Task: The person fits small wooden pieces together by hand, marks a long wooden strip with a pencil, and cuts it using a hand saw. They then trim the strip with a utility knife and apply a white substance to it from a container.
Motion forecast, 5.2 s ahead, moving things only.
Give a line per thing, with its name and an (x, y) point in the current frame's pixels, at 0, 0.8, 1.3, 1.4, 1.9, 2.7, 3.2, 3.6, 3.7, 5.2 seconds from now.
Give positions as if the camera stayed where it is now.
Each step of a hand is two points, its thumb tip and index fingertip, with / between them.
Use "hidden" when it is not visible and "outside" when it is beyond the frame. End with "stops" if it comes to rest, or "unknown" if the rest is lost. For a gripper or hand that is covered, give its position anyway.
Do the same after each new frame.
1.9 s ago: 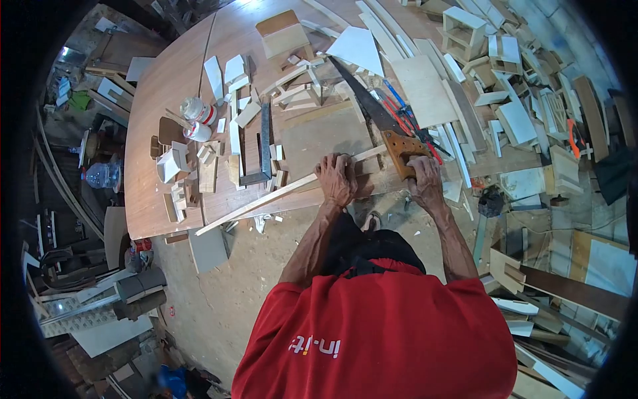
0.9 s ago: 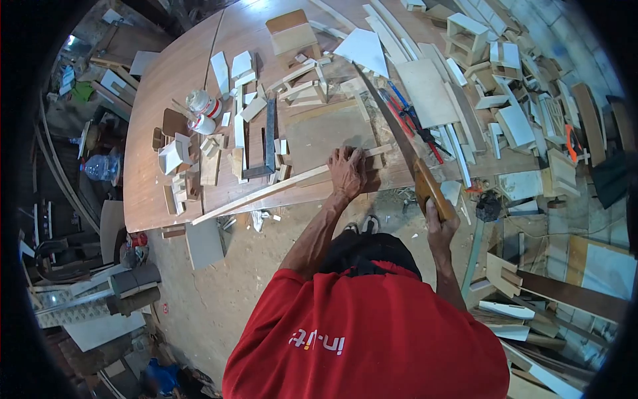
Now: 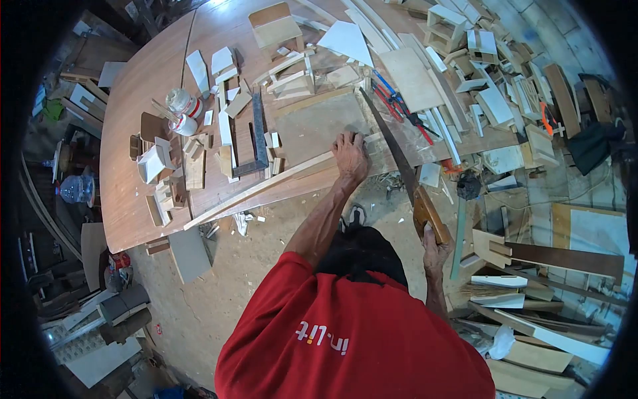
hand saw with wooden handle: (405, 170) (406, 179) (409, 186) (410, 189) (411, 193) (413, 201) stops
left hand: (364, 147)/(363, 139) (364, 147)/(364, 135) (366, 141)/(361, 136) (367, 137)/(360, 135) stops
right hand: (428, 227)/(426, 231) (428, 229)/(429, 220) (425, 241)/(432, 221) (426, 243)/(433, 223) (427, 242)/(434, 223) (427, 251)/(434, 234) stops

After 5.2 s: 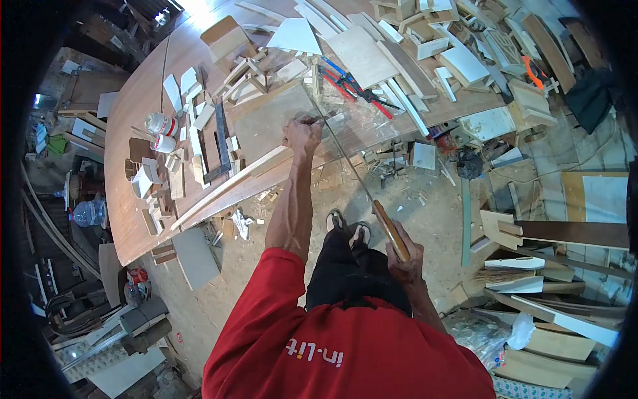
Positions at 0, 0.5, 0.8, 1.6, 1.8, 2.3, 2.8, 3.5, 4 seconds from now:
hand saw with wooden handle: (360, 181) (359, 178) (357, 178) (362, 184) (358, 179) (362, 188) (363, 188) (361, 185) (367, 196)
left hand: (319, 122)/(311, 121) (319, 122)/(311, 121) (318, 122)/(311, 119) (318, 122)/(311, 119) (320, 124)/(314, 122) (316, 137)/(317, 125) stops
right hand: (389, 241)/(394, 221) (388, 241)/(394, 219) (386, 238)/(392, 218) (387, 242)/(394, 221) (385, 240)/(392, 219) (389, 247)/(395, 227) (388, 246)/(394, 226) (386, 242)/(392, 223) (390, 253)/(397, 234)

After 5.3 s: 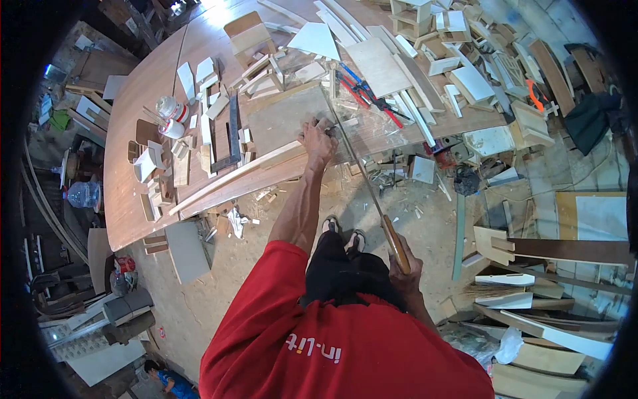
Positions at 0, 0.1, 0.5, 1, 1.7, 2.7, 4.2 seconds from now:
hand saw with wooden handle: (370, 190) (369, 182) (370, 188) (373, 186) (368, 180) (372, 186) (398, 157)
right hand: (392, 249)/(398, 231) (390, 246)/(397, 226) (391, 248)/(399, 229) (393, 246)/(401, 228) (388, 240)/(396, 220) (392, 244)/(400, 223) (402, 204)/(416, 186)

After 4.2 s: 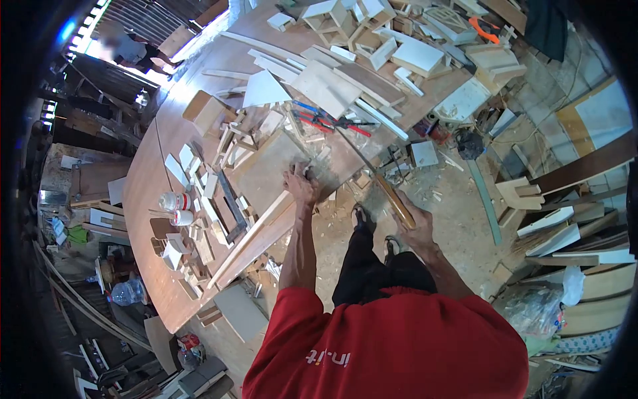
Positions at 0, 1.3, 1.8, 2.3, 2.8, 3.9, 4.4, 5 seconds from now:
hand saw with wooden handle: (373, 170) (330, 91) stops
long thin wooden strip: (259, 223) (229, 214) stops
small cut wooden piece: hidden (303, 136) (285, 134) (283, 144) (284, 146) (283, 140) stops
red utility knife: (314, 123) (314, 123) (314, 123) (306, 119) (313, 119) (297, 141) (304, 145) (312, 130)
left hand: (310, 170)/(307, 162) (320, 147)/(315, 128) (285, 130)/(287, 130) (283, 143)/(282, 146) (286, 151)/(280, 145) (286, 146)/(284, 143) (285, 144)/(283, 143) (282, 143)/(282, 138)
right hand: (394, 211)/(399, 189) (348, 142)/(350, 114) (324, 129)/(323, 115) (314, 133)/(318, 117) (312, 135)/(323, 122) (302, 159)/(295, 139) (311, 167)/(306, 146) (313, 144)/(318, 131)

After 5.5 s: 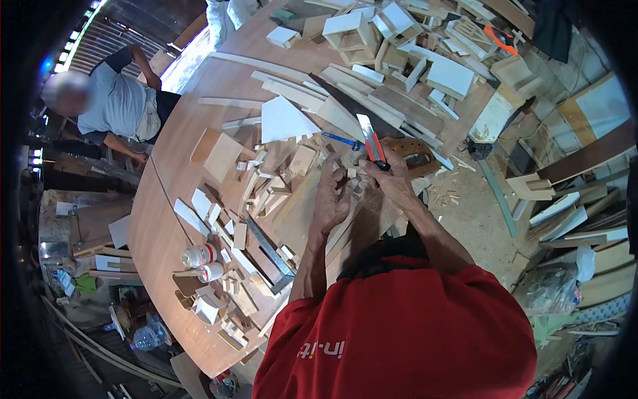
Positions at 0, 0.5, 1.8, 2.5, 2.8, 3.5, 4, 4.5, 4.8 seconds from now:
red utility knife: (373, 143) (401, 151) (379, 167) (373, 173) (378, 174) stops
left hand: (355, 180)/(341, 155) (356, 166)/(356, 158) (360, 181)/(362, 169) (350, 181)/(350, 176) (352, 183)/(352, 179) (345, 183)/(345, 179) (348, 180)/(348, 177) (349, 182)/(349, 177) (342, 186)/(342, 181)
right hand: (362, 165)/(363, 154) (383, 173)/(386, 160) (383, 181)/(388, 176) (378, 188)/(384, 171) (363, 186)/(363, 179) (356, 185)/(356, 182) (357, 178)/(359, 178) (363, 174)/(364, 170) (357, 183)/(351, 183)

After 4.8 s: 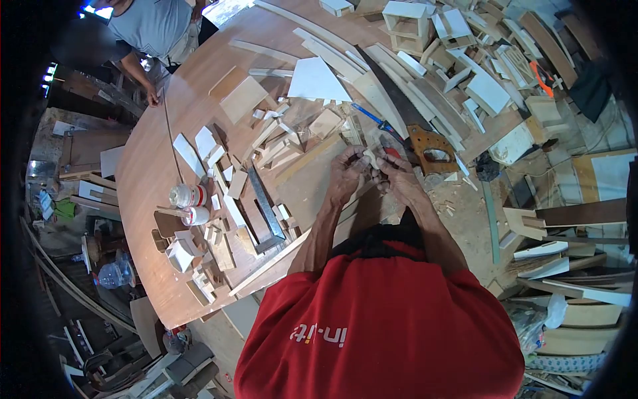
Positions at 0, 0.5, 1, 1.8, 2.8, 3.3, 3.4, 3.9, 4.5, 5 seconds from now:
small cut wooden piece: (371, 158) (374, 159) (379, 157) (390, 174) (378, 257) (274, 264) (252, 268) (231, 269) (234, 268) (255, 236)
small wooden frame assembly: (277, 146) (275, 141) (278, 142) (321, 162) (324, 157) stops
wooden glue applicator stick: hidden hidden hidden hidden hidden hidden hidden (175, 207) (159, 195) (304, 165)
left hand: (365, 157)/(366, 152) (296, 157)/(287, 156) (297, 154)/(293, 154) (324, 191)/(322, 184) (375, 258)/(376, 248) (275, 264)/(274, 257) (256, 268)/(251, 260) (235, 271)/(228, 264) (237, 271)/(235, 265) (259, 247)/(257, 237)
right hand: (379, 159)/(372, 158) (379, 163)/(374, 159) (384, 162)/(379, 160) (393, 179)/(388, 178) (384, 256)/(376, 256) (320, 243)/(331, 244) (292, 235)/(306, 234) (179, 204)/(172, 193) (159, 187)/(158, 184) (338, 180)/(336, 174)

